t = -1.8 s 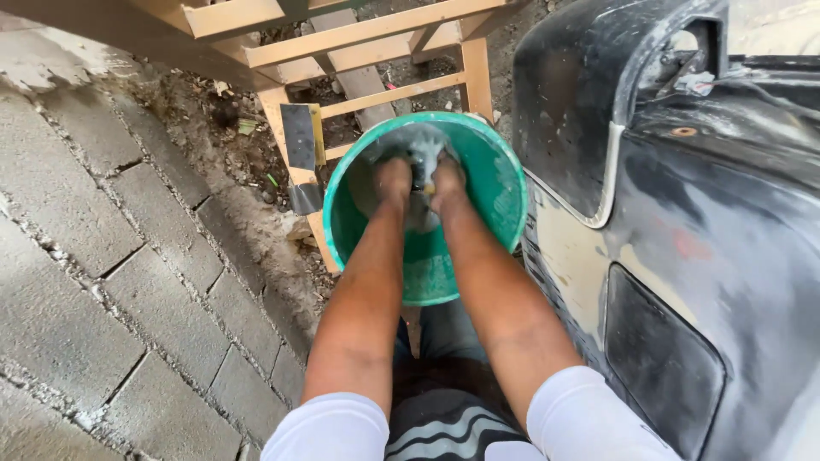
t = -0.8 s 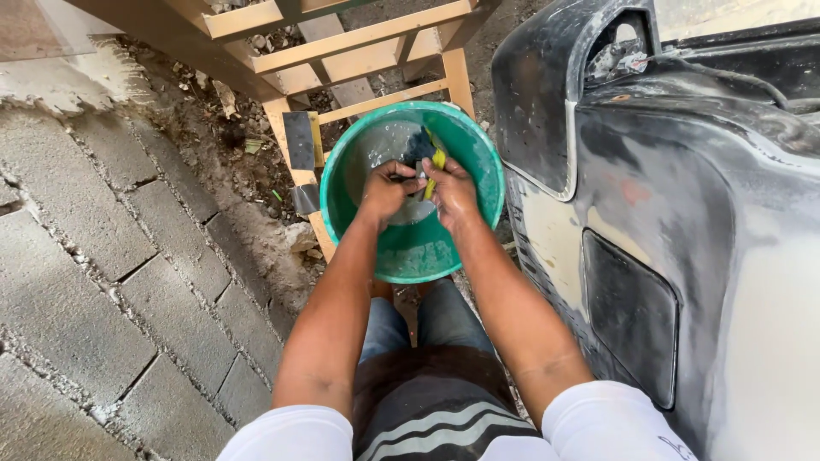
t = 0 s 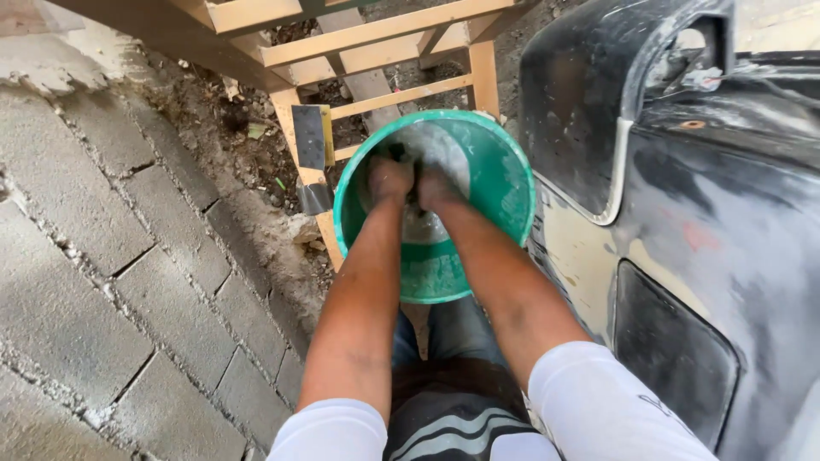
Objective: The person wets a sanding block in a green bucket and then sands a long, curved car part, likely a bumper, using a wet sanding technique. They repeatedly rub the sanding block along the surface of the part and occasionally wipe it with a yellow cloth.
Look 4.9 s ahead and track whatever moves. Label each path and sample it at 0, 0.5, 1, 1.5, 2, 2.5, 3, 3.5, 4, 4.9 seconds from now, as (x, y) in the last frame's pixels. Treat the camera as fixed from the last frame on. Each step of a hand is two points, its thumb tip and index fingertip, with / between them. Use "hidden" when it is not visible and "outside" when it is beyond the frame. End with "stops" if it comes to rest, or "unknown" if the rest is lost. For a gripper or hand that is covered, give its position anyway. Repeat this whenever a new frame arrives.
small dark sanding block: (399, 166) (396, 167) (387, 166) (387, 171) (453, 186) (477, 240) (662, 380) outside outside outside
grey and yellow cloth: (413, 179) (430, 165) (429, 129) (433, 157) (480, 173) (527, 233) (723, 435) outside outside outside
left hand: (417, 159)/(386, 164) (412, 158)/(412, 157) (405, 153)/(398, 155) (403, 159)/(395, 160) (478, 182)/(465, 178) (501, 234)/(499, 228) (664, 398)/(649, 379) outside outside outside
right hand: (419, 204)/(417, 184) (446, 146)/(453, 130) (426, 130)/(435, 107) (429, 164)/(435, 153) (497, 153)/(473, 150) (562, 215)/(532, 207) (758, 445)/(775, 400) outside outside outside

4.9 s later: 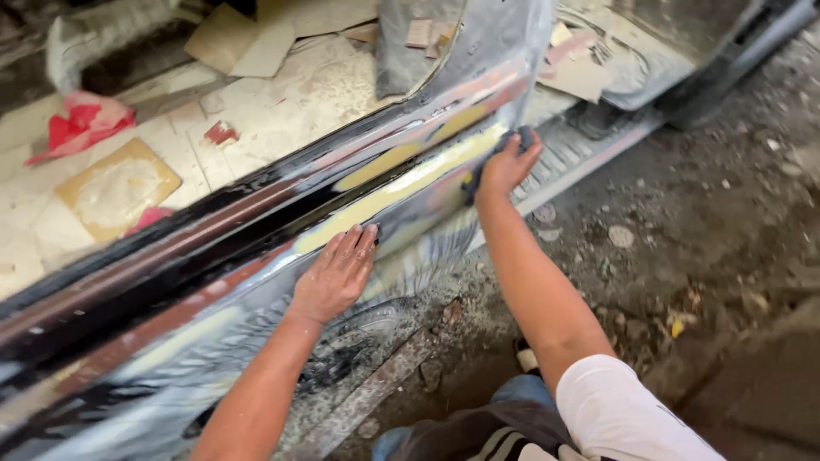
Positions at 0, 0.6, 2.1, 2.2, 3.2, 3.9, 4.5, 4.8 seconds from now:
grey and yellow cloth: (497, 159) (536, 150) (528, 136) (532, 134) (527, 137) (469, 183) (465, 187) (470, 180)
left hand: (360, 265)/(366, 242) (432, 226)/(445, 204) (493, 201)/(492, 183) (501, 196)/(500, 177) (458, 250)/(455, 218) (478, 241)/(494, 218) (501, 228)/(511, 205) (347, 307)/(376, 281)
right hand: (516, 135)/(527, 129) (549, 123)/(545, 114) (524, 128)/(532, 108) (524, 130)/(531, 110) (521, 136)/(527, 118) (479, 200)/(464, 184) (470, 200)/(459, 182) (475, 194)/(466, 177)

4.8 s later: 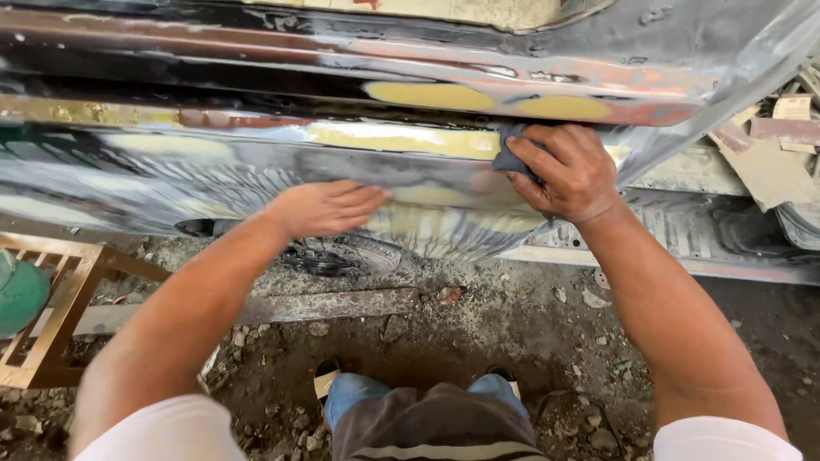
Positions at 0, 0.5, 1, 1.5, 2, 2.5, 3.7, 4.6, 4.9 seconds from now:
small dark sanding block: hidden hidden hidden hidden (479, 177) (477, 180) (456, 175) (228, 150) (205, 151)
grey and yellow cloth: (515, 150) (506, 151) (509, 159) (514, 155) (508, 157) (509, 156) (502, 161) (497, 155) (492, 157)
left hand: (340, 206)/(378, 202) (425, 207)/(460, 202) (420, 202)/(446, 188) (435, 200)/(453, 186) (460, 204)/(462, 200) (453, 191)/(474, 189) (441, 191)/(451, 178) (256, 162)/(211, 153) (235, 163)/(208, 149)
right hand: (512, 170)/(511, 141) (503, 171)/(501, 143) (506, 175)/(504, 146) (511, 176)/(506, 147) (506, 173)/(501, 147) (507, 175)/(503, 148) (501, 177)/(496, 151) (492, 164)/(491, 142) (482, 163)/(480, 144)

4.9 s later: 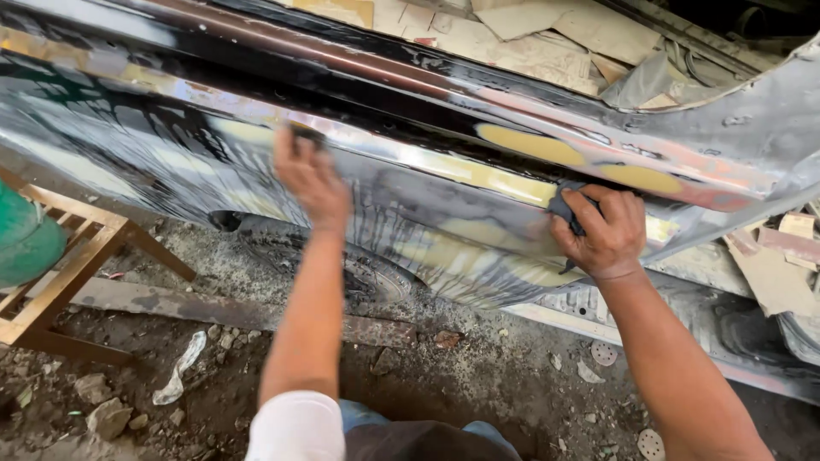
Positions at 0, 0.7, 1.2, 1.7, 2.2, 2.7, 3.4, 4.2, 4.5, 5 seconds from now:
small dark sanding block: (305, 137) (189, 89) (211, 114) (375, 173) (384, 192) (351, 185) (384, 211) (289, 168) (358, 175) (338, 156)
grey and yellow cloth: (568, 209) (424, 166) (390, 149) stops
left hand: (327, 155)/(307, 136) (217, 97)/(203, 91) (227, 126)/(215, 112) (372, 186)/(373, 179) (390, 203)/(389, 194) (361, 201)/(343, 177) (392, 220)/(383, 212) (295, 173)/(284, 167) (363, 179)/(353, 172) (339, 153)/(338, 161)
right hand: (556, 212)/(562, 195) (421, 184)/(414, 156) (389, 163)/(382, 138) (383, 162)/(376, 134) (381, 164)/(373, 137) (377, 160)/(369, 134) (381, 170)/(371, 143) (380, 165)/(371, 139) (379, 163)/(371, 138) (388, 166)/(376, 140)

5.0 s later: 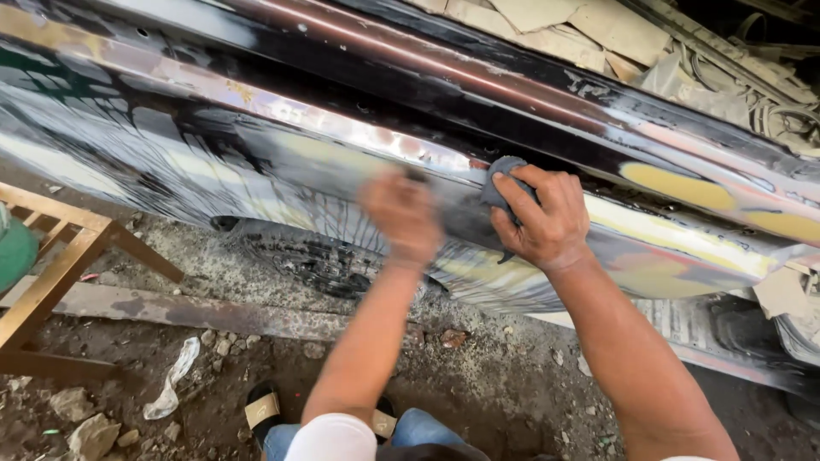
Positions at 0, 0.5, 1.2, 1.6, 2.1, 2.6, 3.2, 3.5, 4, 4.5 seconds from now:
small dark sanding block: (413, 178) (417, 170) (567, 234) (381, 156) (398, 142) (411, 161) (312, 131) (527, 207) (464, 187) (289, 105)
grey and yellow cloth: (502, 186) (597, 211) (614, 213) (620, 214) (629, 216) (625, 219) (624, 232) (591, 222) (598, 227) (591, 225)
left hand: (415, 175)/(410, 182) (421, 178)/(419, 174) (556, 246)/(558, 229) (402, 170)/(378, 153) (400, 162)/(397, 143) (413, 181)/(411, 169) (354, 169)/(350, 148) (531, 242)/(534, 214) (470, 214)/(471, 192) (311, 124)/(298, 101)
right hand: (501, 202)/(499, 177) (590, 217)/(605, 196) (607, 218)/(621, 195) (613, 222)/(625, 196) (630, 222)/(640, 201) (619, 225)/(631, 204) (619, 231)/(630, 215) (583, 219)/(596, 207) (595, 215)/(610, 213) (589, 214)/(605, 210)

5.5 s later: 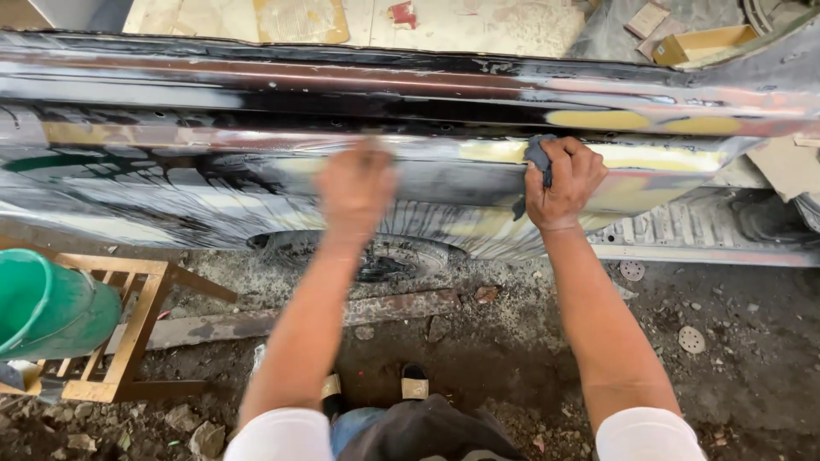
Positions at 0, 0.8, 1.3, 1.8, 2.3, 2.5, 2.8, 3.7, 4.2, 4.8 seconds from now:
small dark sanding block: (373, 151) (276, 153) hidden hidden hidden hidden (366, 186) (531, 210) hidden hidden
grey and yellow cloth: (538, 160) (370, 160) (639, 169) (633, 163) (635, 168) (635, 170) (644, 172) (604, 160) stops
left hand: (391, 172)/(381, 148) (294, 161)/(273, 148) (443, 216)/(466, 206) (527, 201)/(549, 191) (490, 214)/(513, 198) (445, 204)/(478, 201) (329, 196)/(358, 199) (497, 227)/(504, 208) (447, 219)/(447, 212) (352, 206)/(365, 206)
right hand: (531, 162)/(544, 143) (382, 182)/(355, 163) (623, 175)/(651, 154) (617, 173)/(642, 153) (624, 174)/(645, 157) (624, 174)/(648, 158) (627, 175)/(652, 161) (584, 165)/(610, 145) stops

